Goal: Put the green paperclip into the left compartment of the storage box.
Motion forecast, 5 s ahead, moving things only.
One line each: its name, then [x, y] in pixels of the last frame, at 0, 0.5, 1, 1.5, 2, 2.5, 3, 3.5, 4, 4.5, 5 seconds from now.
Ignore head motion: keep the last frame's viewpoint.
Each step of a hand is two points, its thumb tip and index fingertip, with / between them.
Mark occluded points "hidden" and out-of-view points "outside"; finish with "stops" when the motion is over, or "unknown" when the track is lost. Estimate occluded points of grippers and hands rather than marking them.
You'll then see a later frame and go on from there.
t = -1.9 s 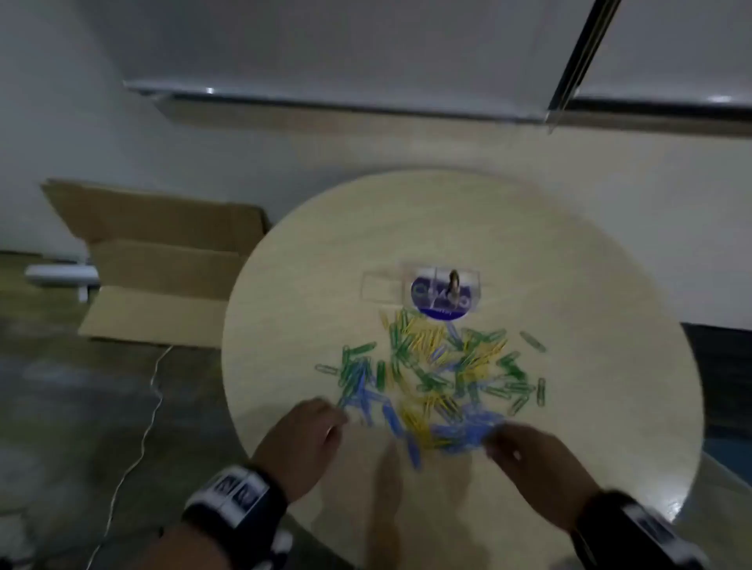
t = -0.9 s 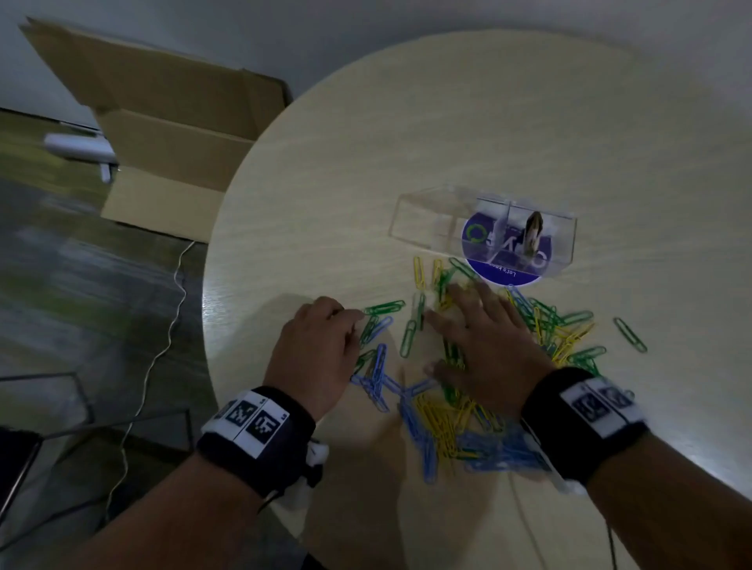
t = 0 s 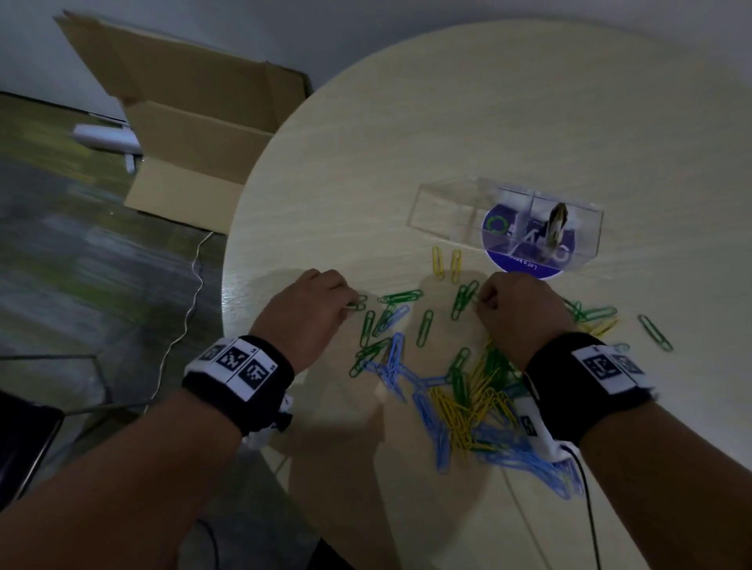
green paperclip: [402, 297] [412, 295] [409, 286] [489, 197] hidden hidden hidden hidden hidden hidden hidden
green paperclip: hidden hidden hidden [435, 285] [435, 285] [435, 285] [435, 285] [430, 291] [433, 329] hidden hidden
green paperclip: hidden hidden hidden hidden [380, 319] [380, 319] [380, 319] [361, 315] [365, 319] [361, 320] [460, 218]
left hand: [344, 312]/[353, 300] [397, 293]/[393, 294] [409, 289]/[397, 289] [484, 199]/[478, 196] [380, 368]/[388, 350] [358, 349]/[352, 347] [364, 320]/[365, 317] [349, 323]/[345, 318] [341, 333]/[343, 332] [345, 335]/[349, 332] [450, 228]/[452, 227]
right hand: [477, 304]/[484, 304] [461, 297]/[471, 289] [472, 311]/[469, 303] [531, 219]/[535, 214] [480, 362]/[484, 334] [456, 358]/[469, 351] [453, 354]/[452, 344] [444, 323]/[443, 319] [436, 337]/[430, 330] [423, 349]/[422, 333] [476, 325]/[472, 307]

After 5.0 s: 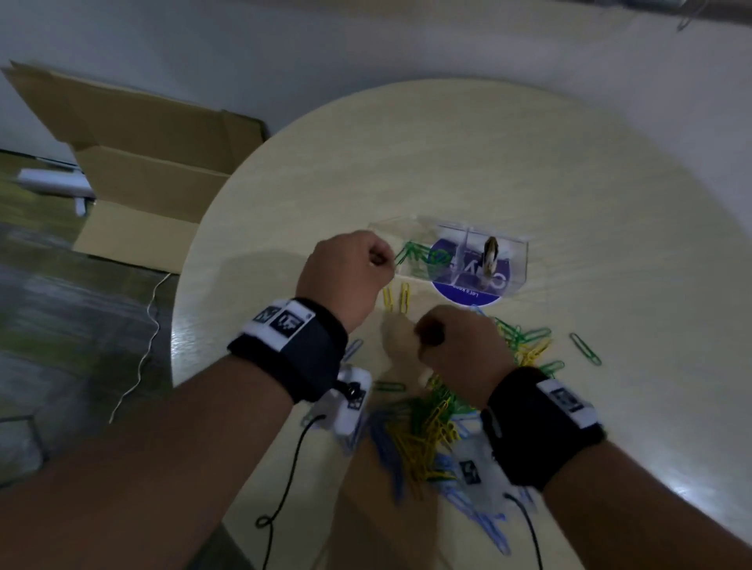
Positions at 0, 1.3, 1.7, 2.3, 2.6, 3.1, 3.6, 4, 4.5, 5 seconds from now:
green paperclip: hidden [336, 331] [336, 331] [336, 331] [337, 318] [314, 327] hidden hidden hidden hidden
left hand: [392, 264]/[394, 263] [330, 408]/[339, 387] [360, 439]/[372, 398] [331, 448]/[327, 440] [343, 327]/[329, 322] [310, 338]/[310, 331] [334, 386]/[336, 372] [331, 382]/[330, 373] [358, 351]/[351, 347] [417, 230]/[415, 234]
right hand: [424, 353]/[419, 337] [380, 493]/[375, 426] [437, 553]/[428, 482] [457, 454]/[450, 445] [471, 388]/[467, 376] [443, 374]/[446, 368] [473, 343]/[463, 332] [442, 382]/[437, 376] [470, 328]/[470, 328] [456, 237]/[456, 239]

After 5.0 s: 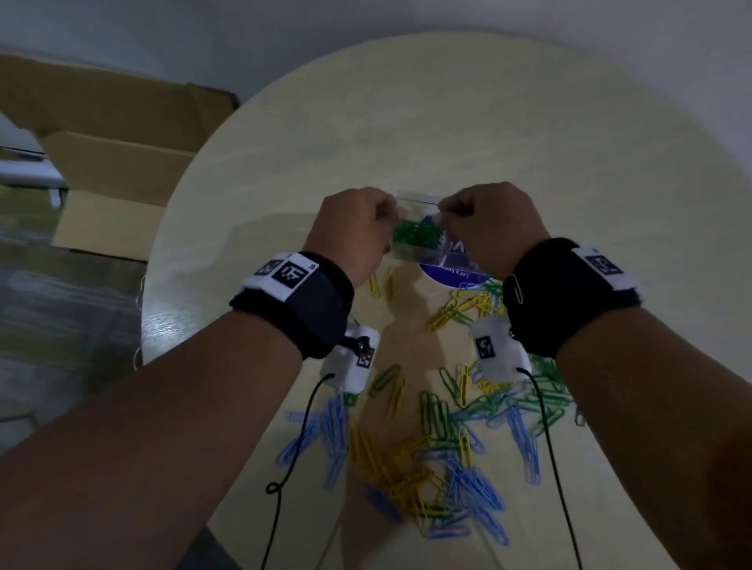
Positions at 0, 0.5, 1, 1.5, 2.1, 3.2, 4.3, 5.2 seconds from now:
left hand: [397, 209]/[396, 213] [339, 462]/[351, 420] [335, 374]/[350, 364] [350, 350]/[343, 353] [353, 411]/[341, 417] [343, 424]/[342, 409] [413, 230]/[419, 225] [456, 333]/[475, 299]
right hand: [440, 215]/[441, 216] [473, 459]/[452, 405] [455, 382]/[444, 356] [457, 371]/[465, 369] [466, 367]/[450, 361] [434, 432]/[436, 416] [517, 242]/[503, 228] [497, 346]/[502, 296]

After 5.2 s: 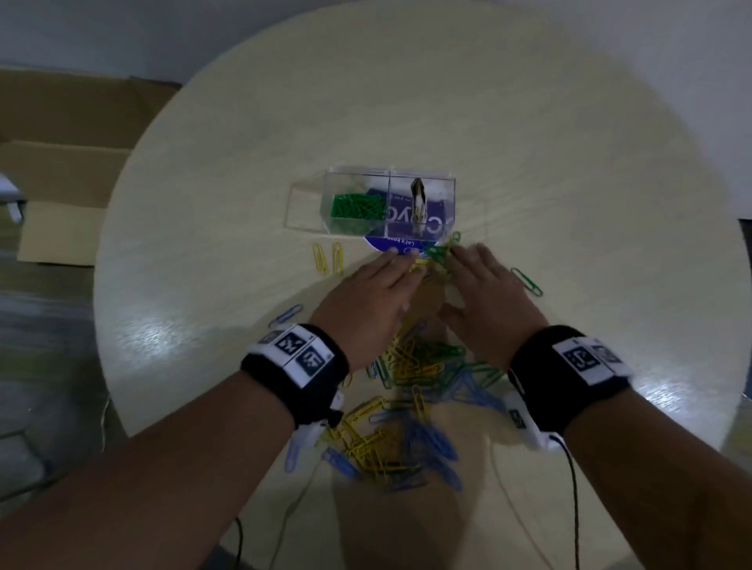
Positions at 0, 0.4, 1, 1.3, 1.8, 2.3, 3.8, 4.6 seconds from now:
green paperclip: [526, 281] [526, 281] [475, 279] [447, 278] hidden hidden hidden hidden
left hand: [401, 301]/[417, 265] [342, 340]/[355, 315] [360, 292]/[356, 293] [368, 295]/[363, 292] [329, 277]/[338, 264] [310, 298]/[325, 285] [335, 176]/[343, 167] [305, 373]/[320, 358]
right hand: [441, 309]/[447, 261] [429, 359]/[423, 320] [508, 297]/[502, 292] [456, 283]/[447, 279] [457, 331]/[428, 308] [455, 306]/[443, 299] [386, 189]/[381, 175] [365, 412]/[361, 365]

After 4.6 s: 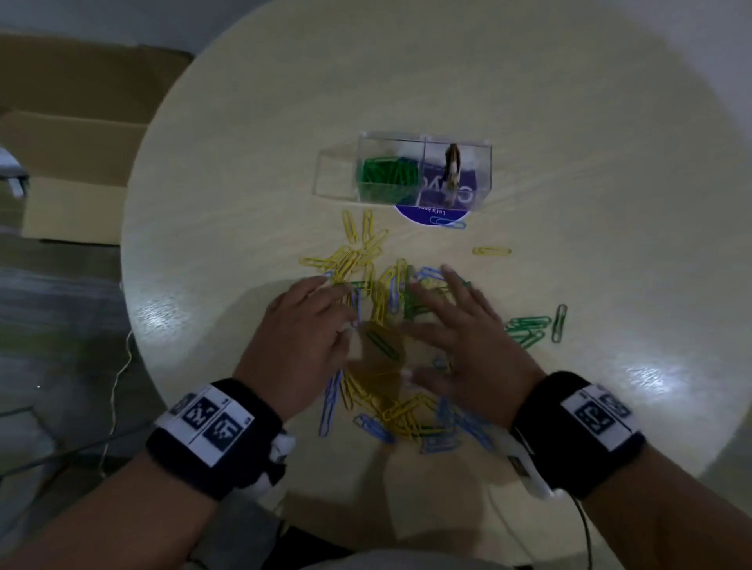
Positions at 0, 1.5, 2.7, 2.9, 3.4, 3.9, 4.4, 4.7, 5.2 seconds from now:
green paperclip: hidden hidden hidden hidden hidden [395, 274] [393, 275] [380, 276] [374, 285]
left hand: [343, 336]/[356, 323] [376, 357]/[382, 351] [384, 224]/[378, 226] [366, 207]/[367, 211] [365, 146]/[367, 134] [368, 340]/[395, 309] [363, 291]/[389, 271] [359, 284]/[366, 273] [360, 302]/[368, 290]
right hand: [406, 374]/[397, 329] [490, 300]/[480, 295] [440, 169]/[442, 157] [438, 171]/[442, 161] [422, 149]/[422, 154] [437, 366]/[439, 306] [447, 294]/[428, 273] [457, 293]/[448, 263] [572, 309]/[575, 317]

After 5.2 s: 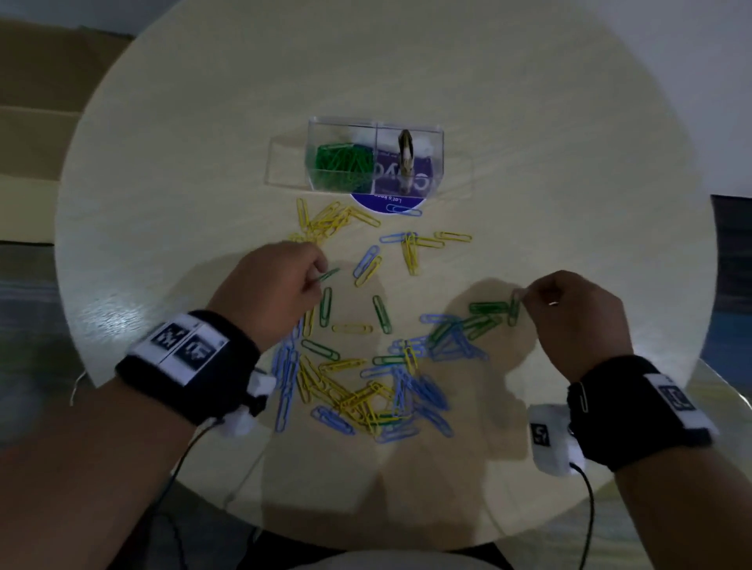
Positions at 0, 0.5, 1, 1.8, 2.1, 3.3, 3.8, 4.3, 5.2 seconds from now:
green paperclip: [513, 308] [479, 297] [456, 294] hidden hidden hidden hidden hidden hidden
green paperclip: [328, 275] [323, 302] [343, 291] hidden hidden hidden hidden hidden hidden
left hand: [314, 292]/[321, 280] [333, 312]/[317, 311] [333, 298]/[326, 300] [303, 153]/[309, 148] [307, 368]/[321, 357] [374, 431]/[393, 390] [381, 425]/[394, 392] [327, 333]/[347, 313] [350, 363]/[346, 360]
right hand: [524, 292]/[528, 300] [473, 314]/[477, 297] [462, 310]/[457, 297] [384, 141]/[382, 133] [431, 335]/[413, 321] [455, 423]/[445, 373] [444, 374]/[423, 339] [436, 333]/[407, 321] [448, 359]/[444, 352]

